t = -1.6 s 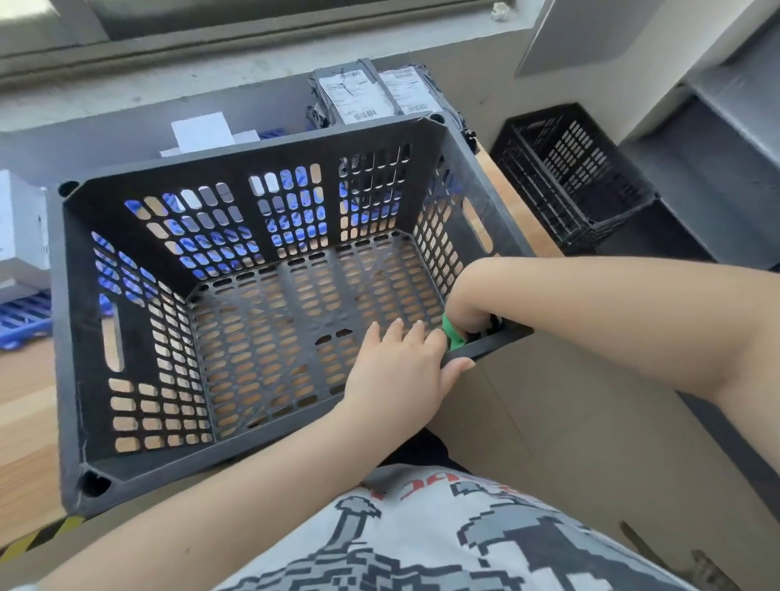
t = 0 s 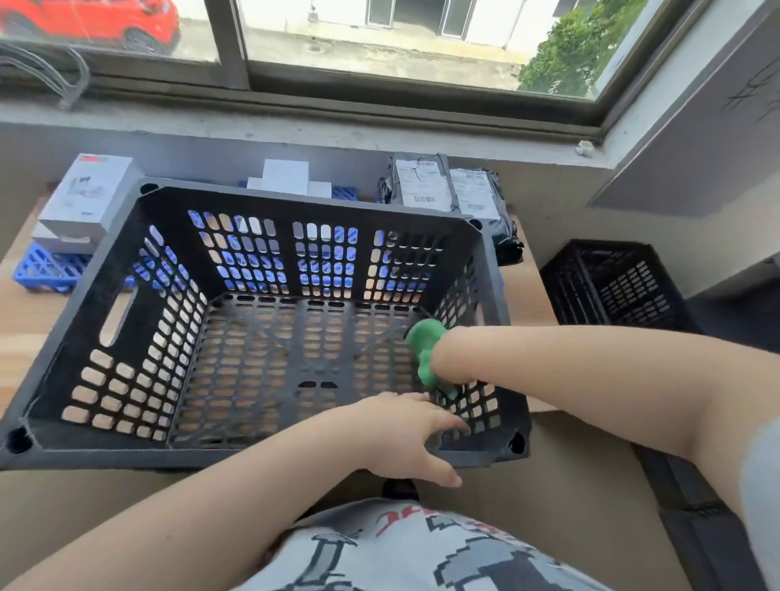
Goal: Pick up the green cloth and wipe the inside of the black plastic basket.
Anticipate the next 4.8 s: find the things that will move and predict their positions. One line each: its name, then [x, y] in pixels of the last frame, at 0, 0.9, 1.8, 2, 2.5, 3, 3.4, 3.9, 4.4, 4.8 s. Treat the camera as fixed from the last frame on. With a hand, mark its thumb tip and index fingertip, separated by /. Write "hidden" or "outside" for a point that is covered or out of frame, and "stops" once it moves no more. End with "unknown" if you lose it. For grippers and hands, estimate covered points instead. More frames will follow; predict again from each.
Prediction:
green cloth: [425, 346] [392, 364] [443, 268] [438, 272] [445, 271] [436, 307] [432, 314] [439, 282] [445, 293] [442, 407]
left hand: [462, 478]/[466, 417] [391, 325]/[379, 312] [484, 292]/[467, 242] [472, 324]/[472, 257] [462, 301]/[463, 241] [459, 311]/[462, 284] [467, 333]/[446, 306] [464, 325]/[470, 268] [446, 372]/[479, 303] [402, 418]/[472, 413]
right hand: [459, 376]/[461, 385] [407, 315]/[406, 307] [483, 306]/[490, 254] [486, 305]/[490, 253] [481, 302]/[490, 252] [482, 304]/[492, 254] [470, 310]/[466, 259] [485, 307]/[477, 255] [486, 284]/[487, 247] [483, 282]/[486, 251]

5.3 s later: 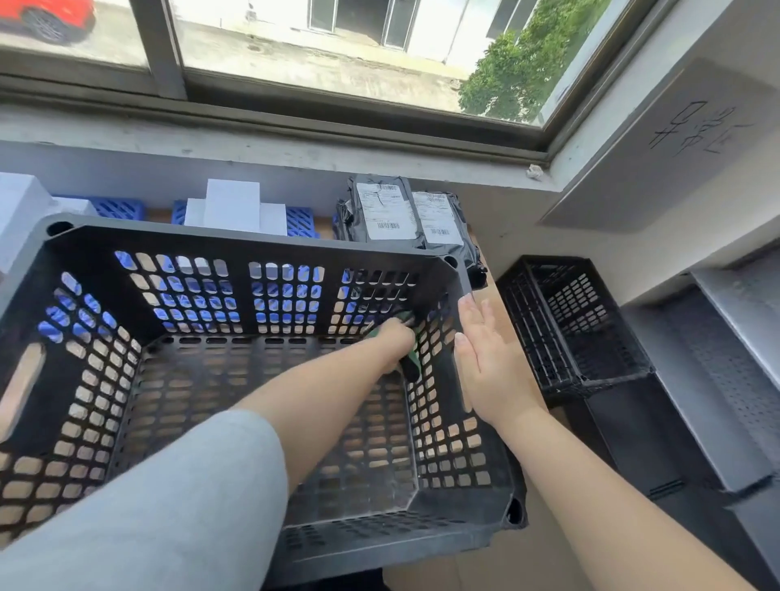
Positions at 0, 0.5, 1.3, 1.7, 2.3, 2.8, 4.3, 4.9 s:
green cloth: [402, 341] [415, 371] [377, 338] [393, 405] [462, 463] [443, 425] [405, 295] [405, 287]
left hand: [408, 336]/[411, 335] [437, 422]/[437, 361] [382, 356]/[384, 320] [407, 459]/[418, 435] [440, 459]/[487, 426] [459, 482]/[470, 406] [340, 257]/[360, 229] [336, 255]/[362, 223]
right hand: [463, 334]/[463, 298] [459, 330]/[465, 293] [458, 332]/[463, 298] [460, 328]/[467, 297] [457, 331]/[464, 300] [462, 329]/[466, 299] [407, 291]/[423, 287] [410, 284]/[435, 277]

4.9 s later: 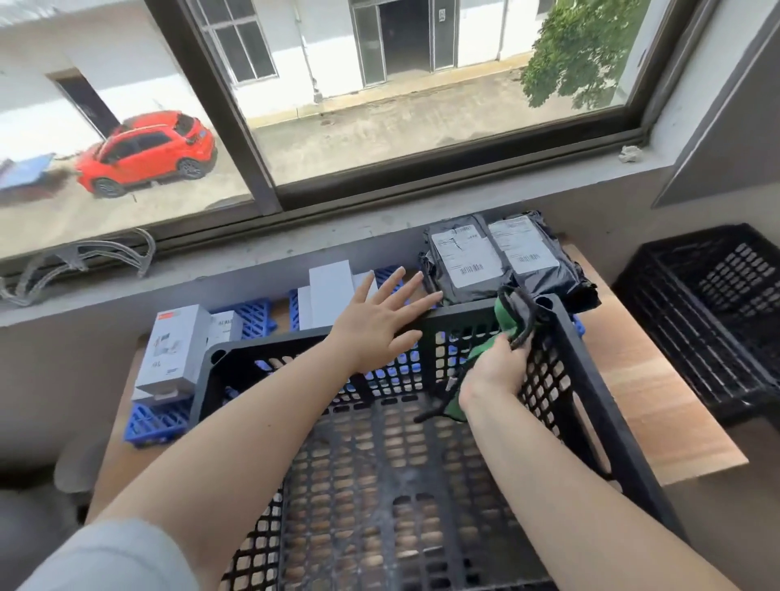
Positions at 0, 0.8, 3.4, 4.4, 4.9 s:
green cloth: [497, 339] [351, 361] [289, 432] outside [285, 523]
left hand: [420, 327]/[438, 290] [225, 434]/[260, 408] [215, 491]/[220, 425] [223, 495]/[225, 473] [208, 489]/[197, 422]
right hand: [502, 336]/[529, 321] [337, 368]/[353, 352] [266, 434]/[268, 440] outside [280, 579]/[271, 573]

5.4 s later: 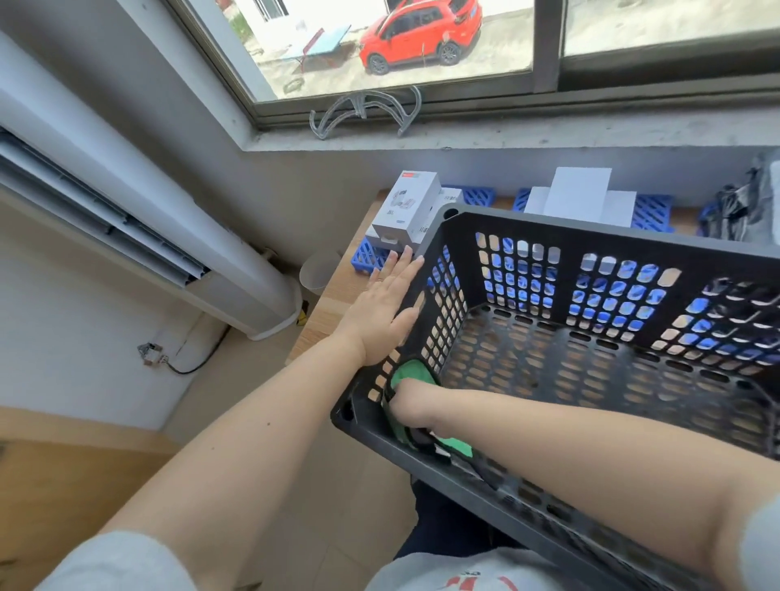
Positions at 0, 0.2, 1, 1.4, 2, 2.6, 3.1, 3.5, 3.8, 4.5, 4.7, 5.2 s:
green cloth: [413, 396] [386, 393] [424, 253] [433, 243] [437, 246] [426, 197] [457, 223] [500, 247] [688, 279] outside outside outside
left hand: [410, 306]/[419, 256] [401, 309]/[414, 258] [393, 297]/[362, 242] [391, 302]/[363, 247] [388, 302]/[377, 241] [437, 258]/[433, 204] [438, 231]/[429, 181] [430, 233]/[434, 187] [429, 239]/[446, 190] [567, 244]/[567, 215] [574, 230]/[563, 226] [672, 215]/[676, 201]
right hand: [395, 404]/[398, 408] [389, 417]/[398, 416] [391, 282]/[401, 269] [387, 280]/[397, 278] [391, 272]/[403, 280] [452, 192]/[451, 185] [451, 198]/[450, 165] [493, 212]/[510, 225] [694, 231]/[710, 247] [721, 231]/[726, 250] outside outside

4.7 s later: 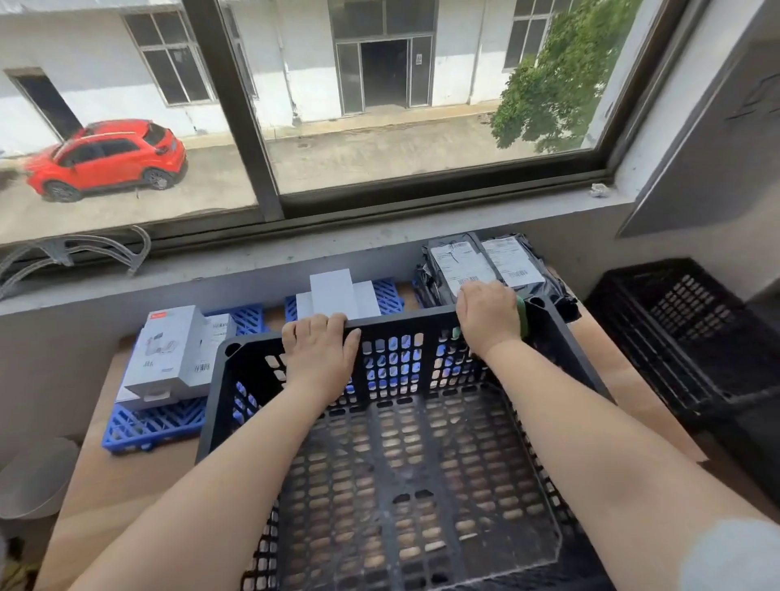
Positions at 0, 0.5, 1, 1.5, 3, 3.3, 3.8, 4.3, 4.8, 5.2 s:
green cloth: [518, 317] [526, 328] [510, 277] [525, 308] [602, 484] [614, 511] [637, 519] [502, 586] [473, 583] [488, 579]
left hand: [350, 329]/[340, 326] [404, 300]/[401, 289] [405, 299]/[400, 287] [405, 300]/[402, 286] [638, 450]/[664, 425] [638, 459]/[667, 434] [638, 460]/[678, 441] [628, 473]/[675, 445] outside outside/[446, 583]
right hand: [462, 291]/[466, 306] [489, 294]/[497, 303] [561, 279]/[548, 249] [526, 311]/[548, 292] [639, 468]/[664, 447] [652, 491]/[694, 504] [705, 535]/[736, 563] [514, 586]/outside outside outside

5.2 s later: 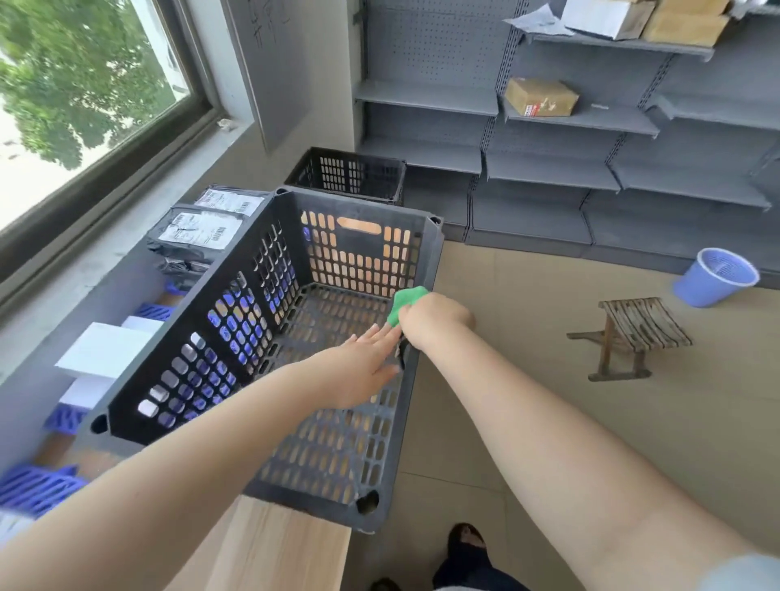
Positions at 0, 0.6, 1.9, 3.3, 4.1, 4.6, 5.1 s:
green cloth: [407, 307] [405, 318] hidden [424, 430] [358, 455] [288, 489] [192, 443]
left hand: [394, 365]/[398, 319] [414, 451]/[379, 417] [439, 421]/[383, 362] [402, 446]/[380, 410] [284, 451]/[240, 471] [227, 486]/[135, 478] [124, 412]/[67, 406]
right hand: [418, 314]/[433, 311] [405, 320]/[430, 270] [389, 389]/[379, 387] [400, 344]/[417, 350] [395, 344]/[410, 349] [387, 349]/[411, 354] [388, 347]/[406, 355]

